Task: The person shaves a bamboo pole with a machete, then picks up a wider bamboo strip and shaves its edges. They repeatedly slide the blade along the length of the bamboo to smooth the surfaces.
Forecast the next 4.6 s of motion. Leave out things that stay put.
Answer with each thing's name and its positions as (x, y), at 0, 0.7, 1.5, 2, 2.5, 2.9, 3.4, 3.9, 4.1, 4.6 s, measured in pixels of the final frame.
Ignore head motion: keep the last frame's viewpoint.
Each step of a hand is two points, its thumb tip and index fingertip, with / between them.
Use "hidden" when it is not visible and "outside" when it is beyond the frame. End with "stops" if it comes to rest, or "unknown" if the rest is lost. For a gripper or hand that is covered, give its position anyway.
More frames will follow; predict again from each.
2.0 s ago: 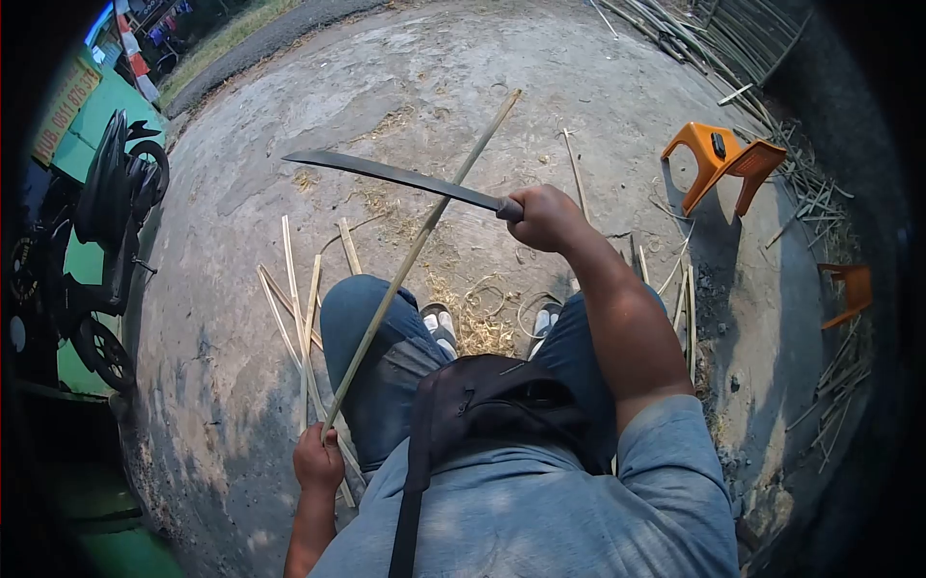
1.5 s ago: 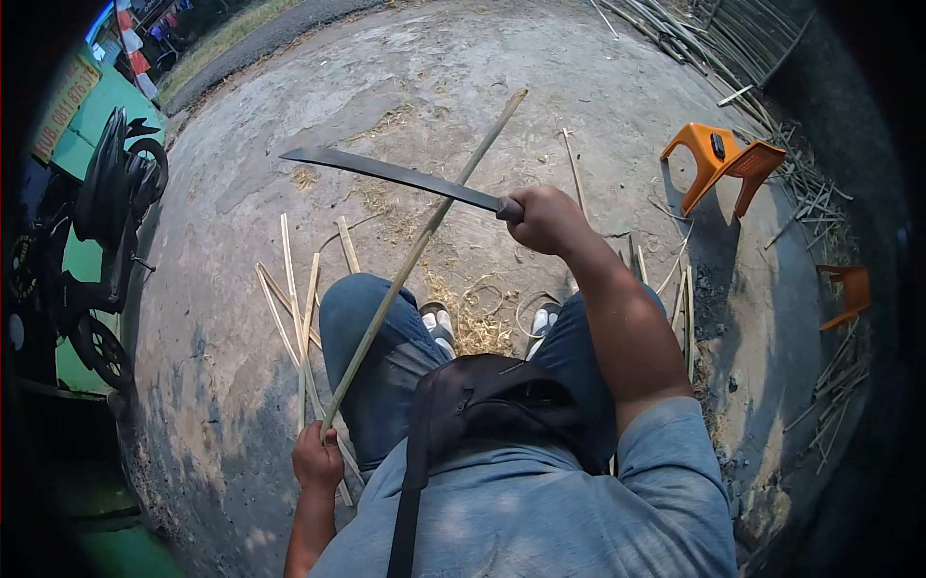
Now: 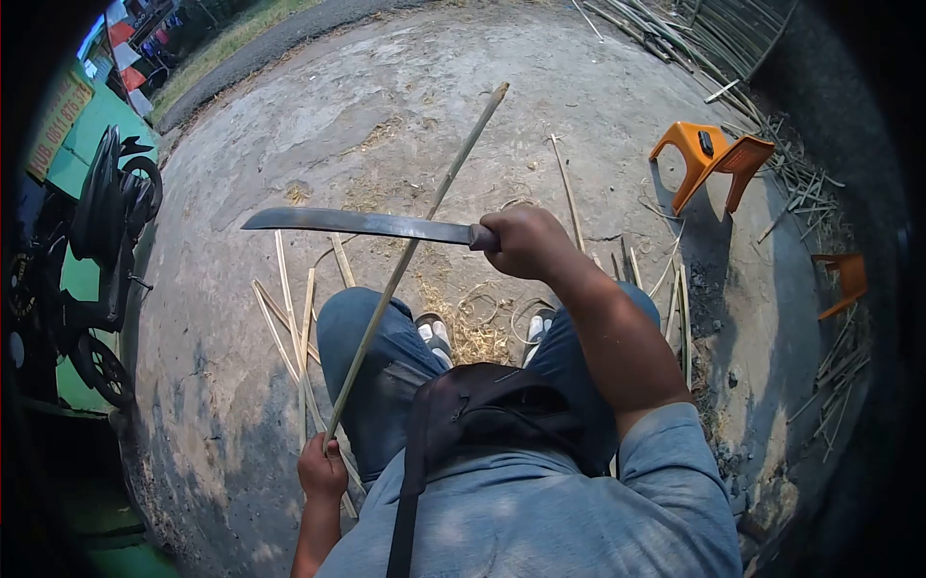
machete: (376, 224) (378, 250) (405, 169) (385, 255) (412, 169) (456, 118) (381, 258) (426, 152) (386, 252) (466, 113)
right hand: (491, 245)/(491, 240) (492, 247)/(492, 242) (515, 215)/(512, 212) (502, 238)/(501, 233) (519, 216)/(517, 213) (543, 185)/(544, 187) (501, 238)/(500, 236) (533, 205)/(531, 200) (506, 241)/(508, 235) (550, 192)/(550, 189)

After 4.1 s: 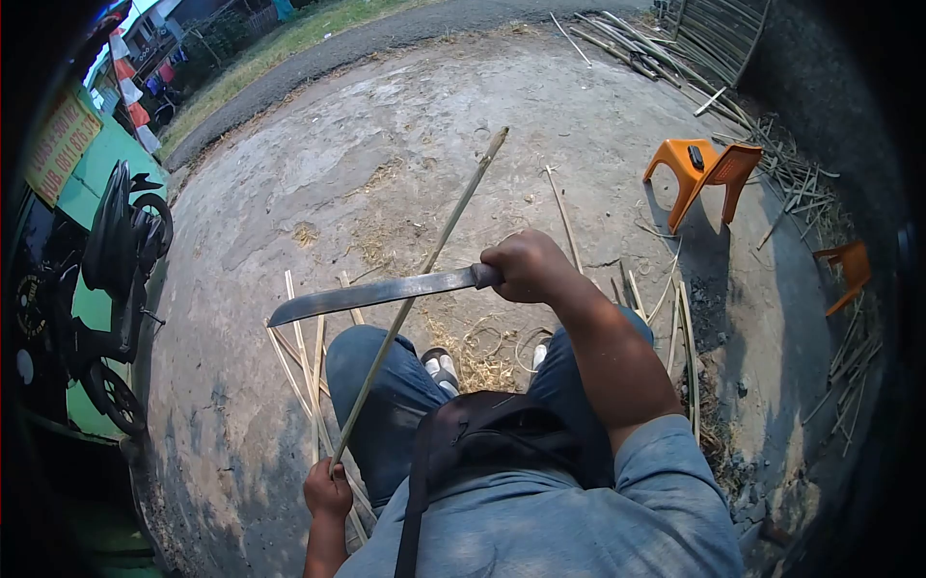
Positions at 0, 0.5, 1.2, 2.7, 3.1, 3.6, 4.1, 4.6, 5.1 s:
machete: (388, 290) (454, 157) (483, 133) (487, 125) (394, 265) (494, 118) (417, 202) (490, 125) (459, 143)
long bamboo strip: (412, 293) (416, 289) (420, 288) (418, 284) (414, 288) (421, 282) (414, 277) (417, 275) (412, 282)
right hand: (498, 275)/(500, 270) (537, 226)/(538, 222) (557, 213)/(556, 208) (550, 206)/(554, 207) (504, 261)/(504, 256) (551, 205)/(557, 204) (523, 244)/(521, 240) (549, 210)/(552, 209) (546, 210)/(546, 208)

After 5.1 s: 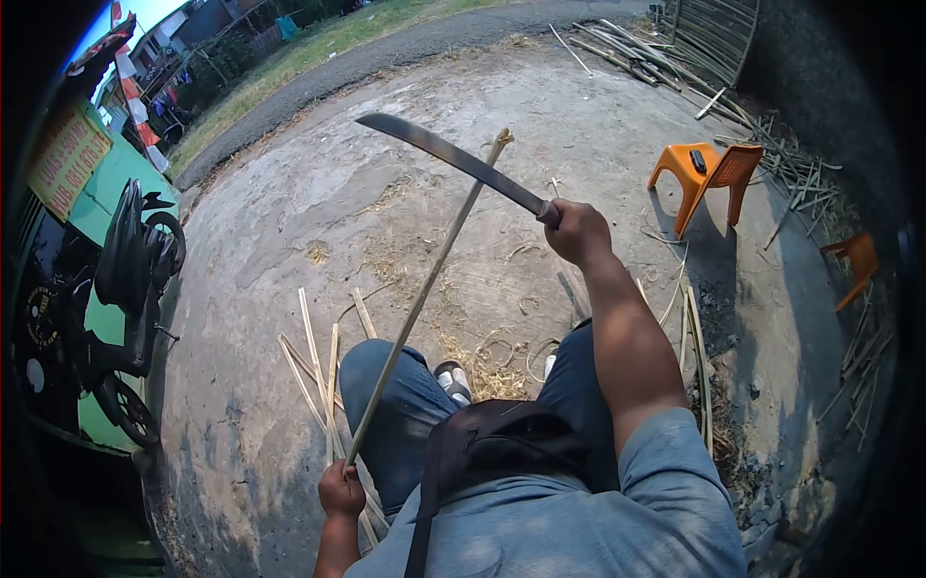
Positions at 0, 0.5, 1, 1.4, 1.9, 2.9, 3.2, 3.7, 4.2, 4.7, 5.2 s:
machete: (463, 160) (419, 236) (528, 147) (543, 126) (389, 298) (407, 234) (384, 301) (390, 271) (404, 233) (398, 236) (386, 273)
right hand: (549, 222)/(549, 221) (522, 255)/(522, 252) (570, 225)/(572, 221) (551, 206)/(568, 212) (476, 305)/(493, 284) (505, 272)/(501, 268) (491, 305)/(486, 299) (492, 296)/(489, 289) (495, 279)/(492, 275) (490, 273)/(487, 269) (491, 287)/(488, 283)

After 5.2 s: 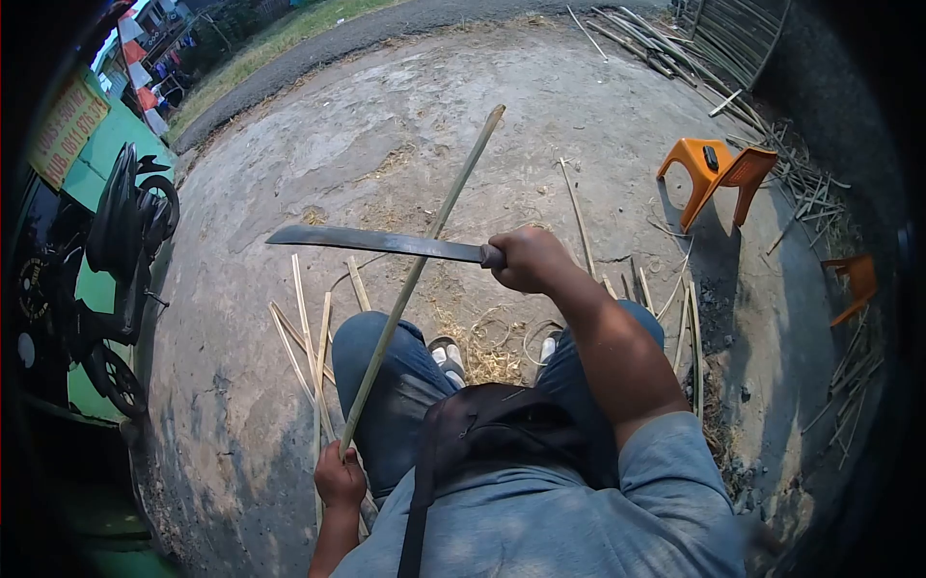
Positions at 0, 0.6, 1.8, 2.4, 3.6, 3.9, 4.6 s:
machete: (388, 243) (399, 224) (412, 197) (406, 206) (398, 226) stops
right hand: (498, 265)/(495, 260) (507, 255)/(505, 252) (511, 246)/(511, 246) (501, 258)/(508, 240) (500, 215)/(499, 235) stops

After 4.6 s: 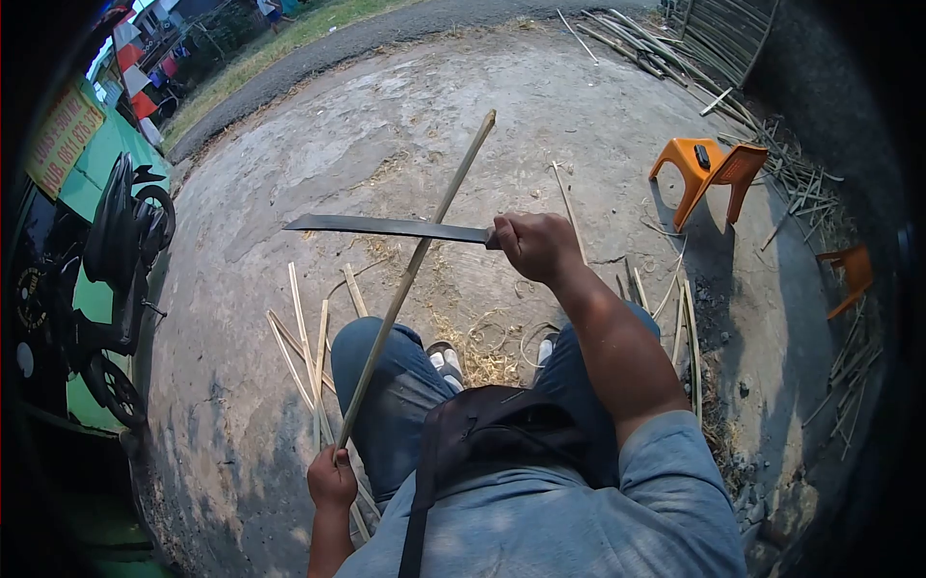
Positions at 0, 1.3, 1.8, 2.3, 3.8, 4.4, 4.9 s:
machete: (396, 227) (402, 210) (392, 223) (379, 255) (361, 292) (359, 294) (380, 232)
right hand: (498, 219)/(498, 234) (505, 205)/(500, 226) (500, 212)/(501, 230) (479, 229)/(487, 245) (461, 260)/(474, 268) (452, 263)/(469, 271) (480, 227)/(487, 240)

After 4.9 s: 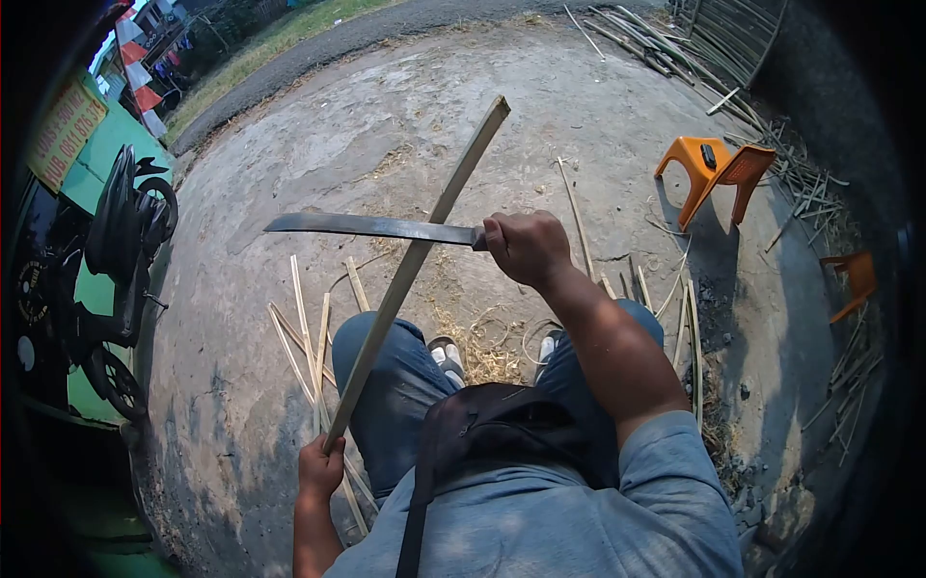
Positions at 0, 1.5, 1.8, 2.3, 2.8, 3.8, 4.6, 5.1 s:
machete: (382, 227) (382, 252) (404, 188) (424, 175) (378, 305) (459, 148) (403, 237) (431, 207)
long bamboo strip: (409, 266) (411, 273) (413, 273) (414, 274) (420, 275) (422, 274) (411, 314) (379, 322)
left hand: (342, 440)/(336, 449) (338, 440)/(333, 449) (338, 439)/(333, 447) (336, 436)/(330, 444) (335, 438)/(329, 445) (335, 432)/(329, 439) (328, 472)/(327, 483) (310, 484)/(311, 494)
right hand: (484, 223)/(491, 236) (485, 221)/(497, 233) (509, 202)/(515, 218) (524, 190)/(518, 208) (469, 247)/(492, 256) (548, 184)/(545, 199) (494, 225)/(502, 239) (516, 210)/(521, 223)

